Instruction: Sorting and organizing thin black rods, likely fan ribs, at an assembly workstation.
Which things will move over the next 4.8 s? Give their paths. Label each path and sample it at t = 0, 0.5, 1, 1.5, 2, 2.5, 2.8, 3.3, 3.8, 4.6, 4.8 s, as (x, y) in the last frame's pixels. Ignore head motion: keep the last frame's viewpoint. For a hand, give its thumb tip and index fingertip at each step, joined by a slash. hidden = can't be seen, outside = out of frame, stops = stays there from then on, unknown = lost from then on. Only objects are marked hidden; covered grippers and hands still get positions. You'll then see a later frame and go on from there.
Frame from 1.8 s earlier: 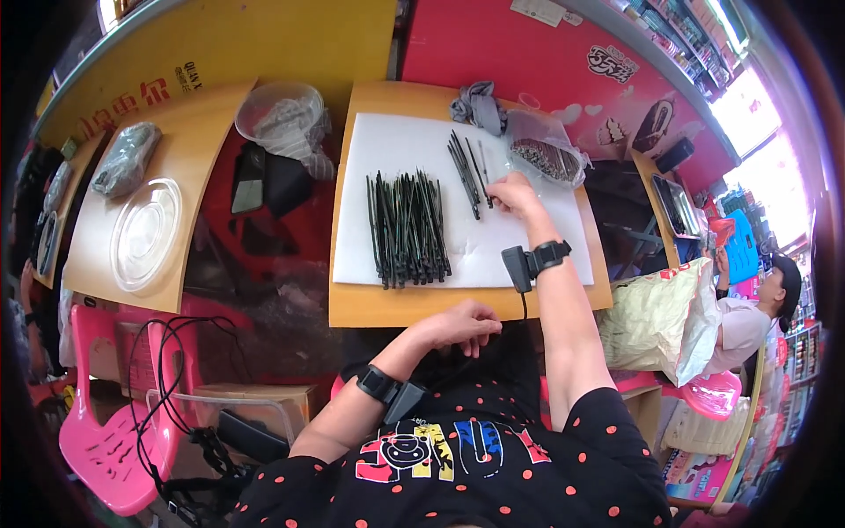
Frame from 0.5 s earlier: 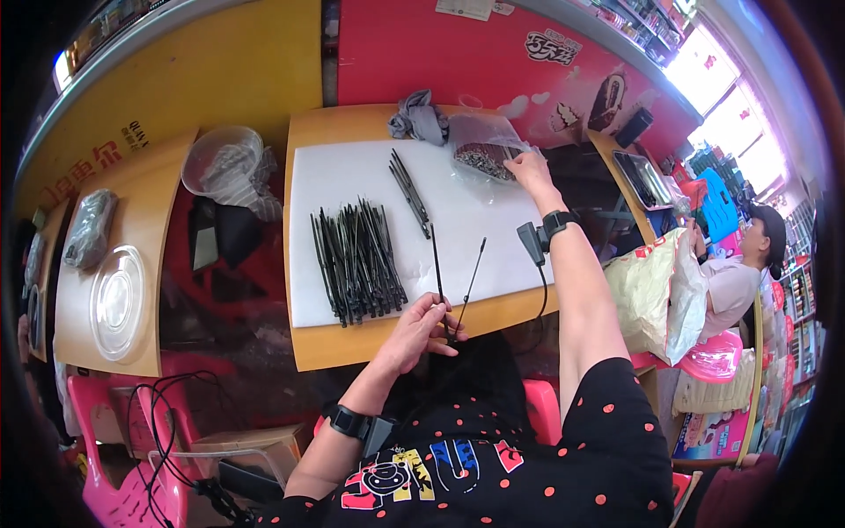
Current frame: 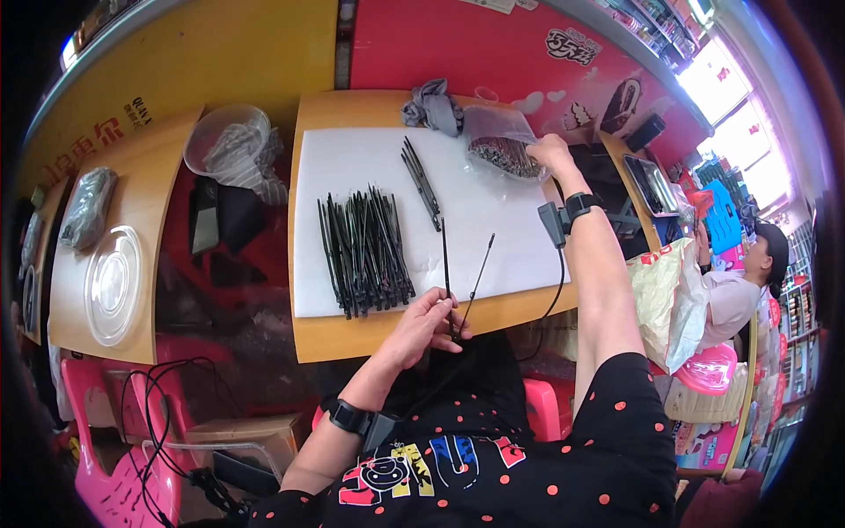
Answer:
black hinged folding rib: (446, 275) (446, 276) (451, 280) (440, 278) (445, 276) (447, 273) (453, 275) (458, 276) (484, 266) (487, 242) (497, 250)
thin metal spring wire: hidden (530, 220) (502, 257) (464, 301) (466, 301) (469, 297) (496, 263) (504, 265) hidden hidden hidden
left hand: (448, 298)/(455, 305) (452, 303)/(456, 301) (450, 300)/(456, 306) (438, 292)/(450, 302) (445, 293)/(455, 304) (451, 295)/(458, 302) (457, 307)/(457, 310) (461, 312)/(461, 314) (472, 315)/(478, 303) (483, 297)/(481, 292) (494, 312)/(498, 307)
right hand: (527, 152)/(534, 153) (535, 225)/(529, 219) (487, 276)/(486, 271) (470, 293)/(470, 287) (471, 293)/(469, 288) (475, 290)/(474, 284) (482, 287)/(474, 278) (492, 285)/(481, 280) (496, 287)/(496, 272) (487, 259)/(487, 239) (496, 269)/(487, 252)

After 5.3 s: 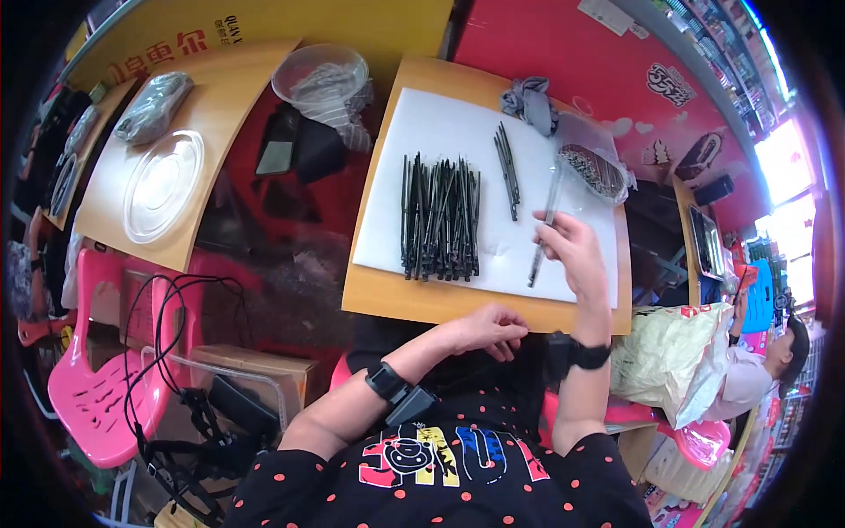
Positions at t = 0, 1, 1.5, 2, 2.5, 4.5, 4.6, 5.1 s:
black hinged folding rib: (545, 231) (449, 207) stops
black hinged folding rib: hidden (508, 165) (551, 219) (508, 270) (506, 261) (517, 273) (516, 270) (511, 268)
thin metal spring wire: hidden hidden hidden hidden hidden (616, 215) (615, 222) (569, 269)
left hand: (524, 328)/(524, 331) (524, 328)/(519, 340) (519, 294)/(524, 303) (511, 284)/(510, 289) (510, 282)/(511, 288) (516, 305)/(521, 295) (515, 304)/(519, 293) (512, 295)/(514, 289)
right hand: (542, 223)/(539, 212) (513, 186)/(519, 189) (556, 252)/(552, 249) (523, 307)/(516, 306) (601, 204)/(596, 208) (617, 220)/(617, 221) (615, 226)/(615, 227) (576, 269)/(573, 272)

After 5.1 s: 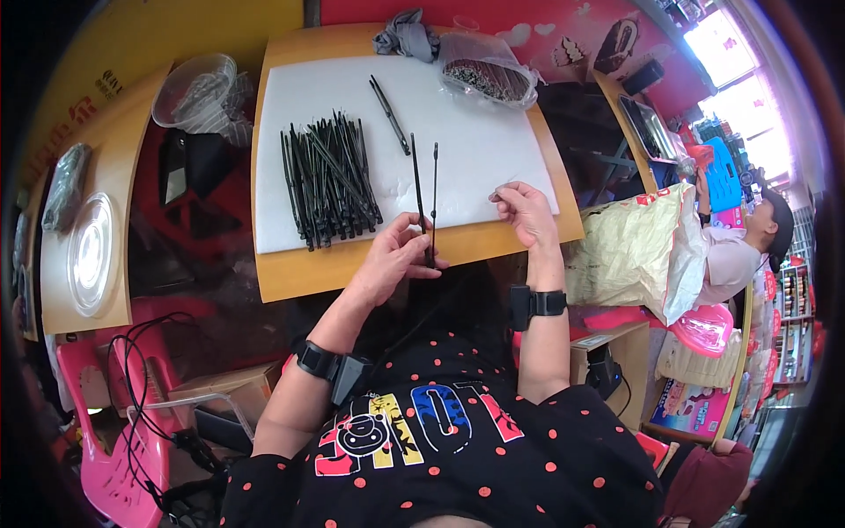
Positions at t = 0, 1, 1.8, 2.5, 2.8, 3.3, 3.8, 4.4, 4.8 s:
thin metal spring wire: (491, 187) (476, 186) (466, 173) (469, 168) (472, 172) (471, 170) stops
left hand: (428, 233)/(431, 226) (428, 235)/(431, 230) (418, 223)/(430, 231) (420, 224)/(431, 228) (424, 226)/(435, 229) (425, 227)/(436, 229) (429, 230)/(436, 234) (438, 242)/(440, 241) (439, 242)/(440, 242)
right hand: (500, 186)/(498, 189) (484, 200)/(485, 194) (451, 226)/(450, 223) (446, 227)/(445, 227) (451, 226)/(450, 226) (449, 228)/(449, 228) (453, 226)/(452, 225) (458, 221)/(453, 214) (455, 216)/(451, 205)

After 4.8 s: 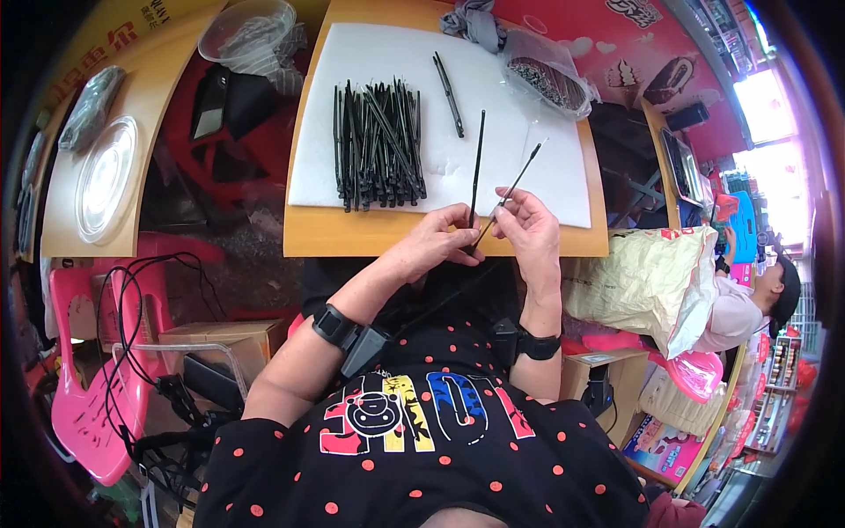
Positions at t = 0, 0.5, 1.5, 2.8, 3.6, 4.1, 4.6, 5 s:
black hinged folding rib: (475, 182) (482, 182) (476, 202) hidden hidden hidden hidden hidden
black hinged folding rib: (449, 94) (449, 94) (449, 94) (460, 83) (463, 117) (491, 154) (456, 192) (478, 189)
left hand: (479, 229)/(478, 230) (480, 232)/(479, 232) (475, 240)/(469, 243) (489, 280)/(493, 276) (481, 276)/(480, 281) (475, 216)/(482, 219) (471, 216)/(470, 216) (476, 219)/(479, 220)
right hand: (499, 207)/(497, 196) (508, 208)/(501, 199) (495, 206)/(498, 207) (453, 104)/(463, 90) (471, 137)/(471, 141) (500, 182)/(492, 181) (492, 223)/(487, 224) (517, 174)/(523, 176)

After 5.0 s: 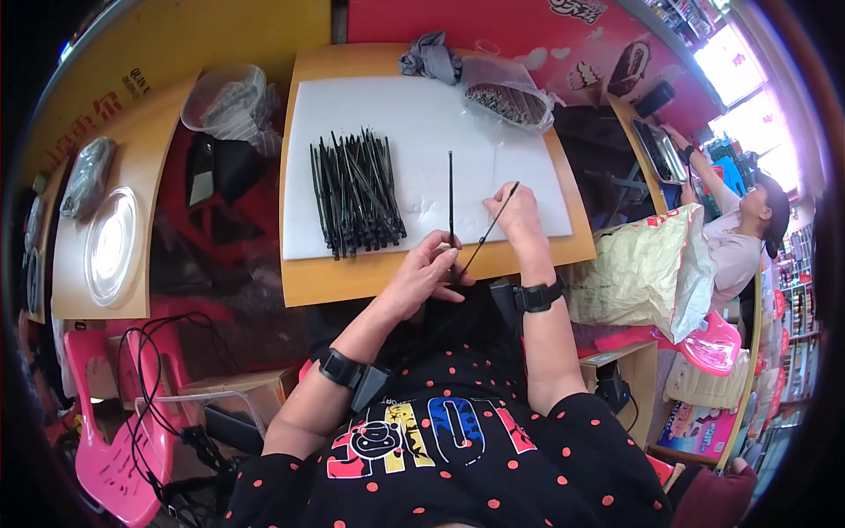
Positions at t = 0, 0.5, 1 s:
thin metal spring wire: (495, 176) (491, 228) (503, 226)
right hand: (490, 196)/(497, 197) (486, 222)/(486, 211) (484, 248)/(483, 241)

